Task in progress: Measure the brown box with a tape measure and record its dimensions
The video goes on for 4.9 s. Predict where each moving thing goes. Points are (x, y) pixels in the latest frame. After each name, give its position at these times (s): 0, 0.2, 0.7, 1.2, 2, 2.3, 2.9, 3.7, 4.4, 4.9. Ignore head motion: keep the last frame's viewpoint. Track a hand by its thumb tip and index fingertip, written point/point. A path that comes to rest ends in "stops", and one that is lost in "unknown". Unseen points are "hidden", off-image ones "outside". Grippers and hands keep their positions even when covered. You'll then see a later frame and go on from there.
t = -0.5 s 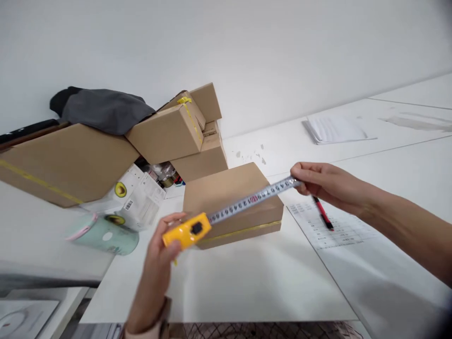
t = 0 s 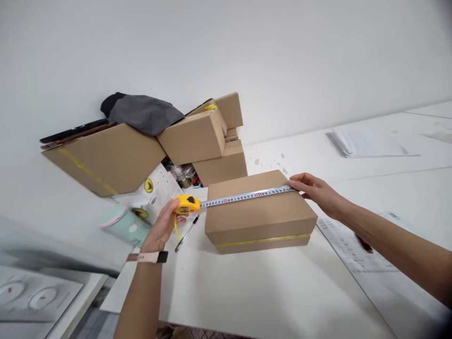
brown cardboard box: (260, 213) (260, 213) (260, 213) (260, 213) (260, 213) (260, 213) (282, 208) (270, 190) (270, 193) (270, 195)
yellow tape measure: (187, 205) (194, 203) (192, 208) (273, 269) (303, 290) (239, 300) (218, 253) (304, 287) (313, 284) (302, 247)
left hand: (183, 198)/(187, 201) (188, 197)/(194, 200) (187, 206)/(193, 201) (274, 279)/(280, 253) (301, 291)/(296, 259) (249, 318)/(224, 262) (224, 261)/(217, 232) (330, 319)/(294, 254) (349, 313)/(309, 261) (326, 257)/(290, 226)
right hand: (288, 181)/(293, 185) (283, 181)/(289, 188) (284, 179)/(300, 190) (242, 168)/(254, 174) (242, 178)/(260, 178) (291, 163)/(285, 172) (304, 168)/(304, 176) (275, 150)/(281, 163) (264, 157)/(279, 163) (266, 159)/(280, 165)

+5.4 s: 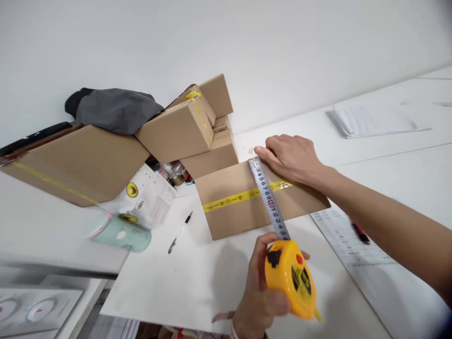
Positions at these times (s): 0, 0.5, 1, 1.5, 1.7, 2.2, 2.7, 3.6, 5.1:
brown cardboard box: (258, 197) (250, 206) stops
yellow tape measure: (291, 277) outside (363, 336) (338, 271) (343, 268) (314, 249) stops
red and black pen: (360, 233) (360, 233) (360, 233) (359, 219) (360, 200) (405, 203) (416, 200) stops
left hand: (304, 317)/(281, 244) outside/(314, 311) outside/(342, 274) (337, 279)/(336, 247) (347, 275)/(333, 246) (405, 280)/(373, 228) stops
right hand: (255, 147)/(270, 157) (306, 221)/(293, 212) (388, 275)/(366, 267) (352, 206)/(342, 204) (371, 201)/(358, 196) (372, 188)/(368, 195) (359, 200)/(382, 209) (361, 202)/(382, 210) (364, 203)/(384, 210)

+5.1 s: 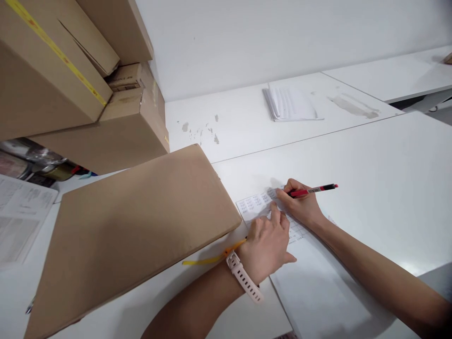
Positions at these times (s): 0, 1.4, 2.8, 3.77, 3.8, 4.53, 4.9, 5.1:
yellow tape measure: (236, 246) (236, 246) outside (5, 266) (7, 266) outside outside (202, 338)
red and black pen: (309, 191) (322, 192) (283, 195) stops
left hand: (297, 260)/(281, 214) (297, 261)/(281, 215) outside outside outside unknown
right hand: (278, 192)/(290, 198) (284, 182)/(292, 187) outside (195, 179)/(201, 177) (194, 179)/(201, 177) (153, 148)/(179, 163) (118, 166)/(147, 169) (121, 173)/(156, 175)

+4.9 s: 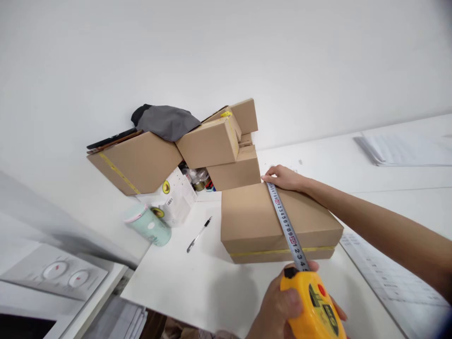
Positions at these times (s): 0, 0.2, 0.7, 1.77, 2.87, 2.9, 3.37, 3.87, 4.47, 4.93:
brown cardboard box: (278, 223) (278, 223) (278, 223) (286, 216) (277, 198) (278, 198) (276, 202) (262, 217) stops
yellow tape measure: (313, 305) (320, 310) (337, 319) (215, 238) (320, 311) (321, 312) (323, 331) outside outside (385, 290)
red and black pen: (415, 240) (415, 240) (415, 240) (415, 240) (415, 240) (415, 240) (415, 240) (415, 240) (415, 240) (430, 255)
left hand: (300, 308)/(319, 273) (314, 327)/(323, 285) (337, 335)/(338, 293) (219, 230)/(217, 219) outside/(316, 285) outside/(316, 286) (323, 311)/(323, 303) outside outside/(383, 279) (390, 297)/(385, 272)
right hand: (259, 179)/(268, 184) (259, 182)/(274, 188) (260, 183)/(278, 186) (304, 169)/(320, 188) (290, 167)/(269, 167) (290, 167)/(270, 167) (286, 168)/(277, 163) outside/(406, 214) (433, 297)/outside (417, 230)/(404, 227)

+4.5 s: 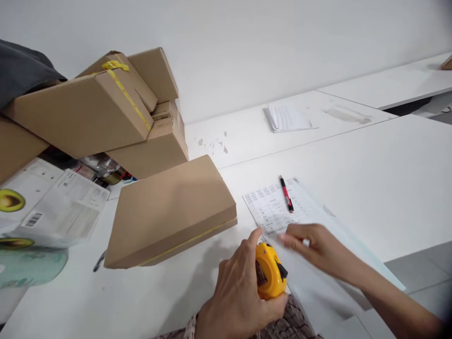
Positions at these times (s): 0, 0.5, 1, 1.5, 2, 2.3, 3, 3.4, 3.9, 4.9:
yellow tape measure: (270, 271) (266, 229) (253, 226) stops
red and black pen: (287, 194) (289, 194) (315, 162) (307, 176) (305, 174) (304, 175) (305, 174) stops
left hand: (276, 298)/(259, 229) (265, 236)/(265, 218) (311, 244)/(296, 204) (315, 245)/(294, 201) stops
right hand: (279, 233)/(296, 250) (284, 180)/(279, 180) (296, 164)/(295, 174) (280, 177)/(286, 180) (281, 181)/(291, 186) stops

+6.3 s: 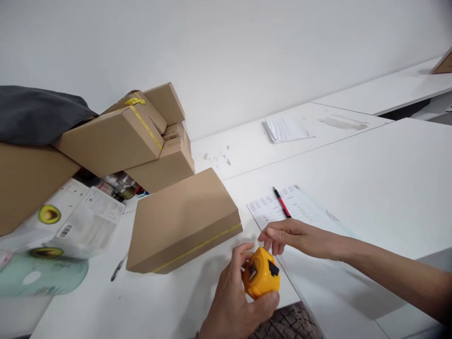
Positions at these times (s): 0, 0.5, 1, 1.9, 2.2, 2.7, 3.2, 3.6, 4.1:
brown cardboard box: (184, 221) (184, 221) (184, 221) (184, 221) (184, 221) (184, 221) (184, 221) (183, 221) (175, 228)
yellow tape measure: (261, 274) (169, 292) (107, 238) (110, 240) (187, 311) (214, 284) (200, 309) (145, 304) (114, 283)
left hand: (273, 298)/(255, 248) (161, 314)/(162, 253) (92, 235)/(109, 221) (92, 243)/(108, 225) (175, 338)/(185, 274) (195, 307)/(212, 261) (188, 312)/(194, 277) (131, 314)/(144, 273) (110, 286)/(107, 268)
right hand: (266, 230)/(261, 246) (240, 205)/(240, 206) (215, 179)/(224, 180) (216, 184)/(229, 194) (201, 167)/(211, 178) (168, 184)/(190, 180) (184, 151)/(192, 163) (227, 213)/(219, 202) (225, 225)/(216, 206)

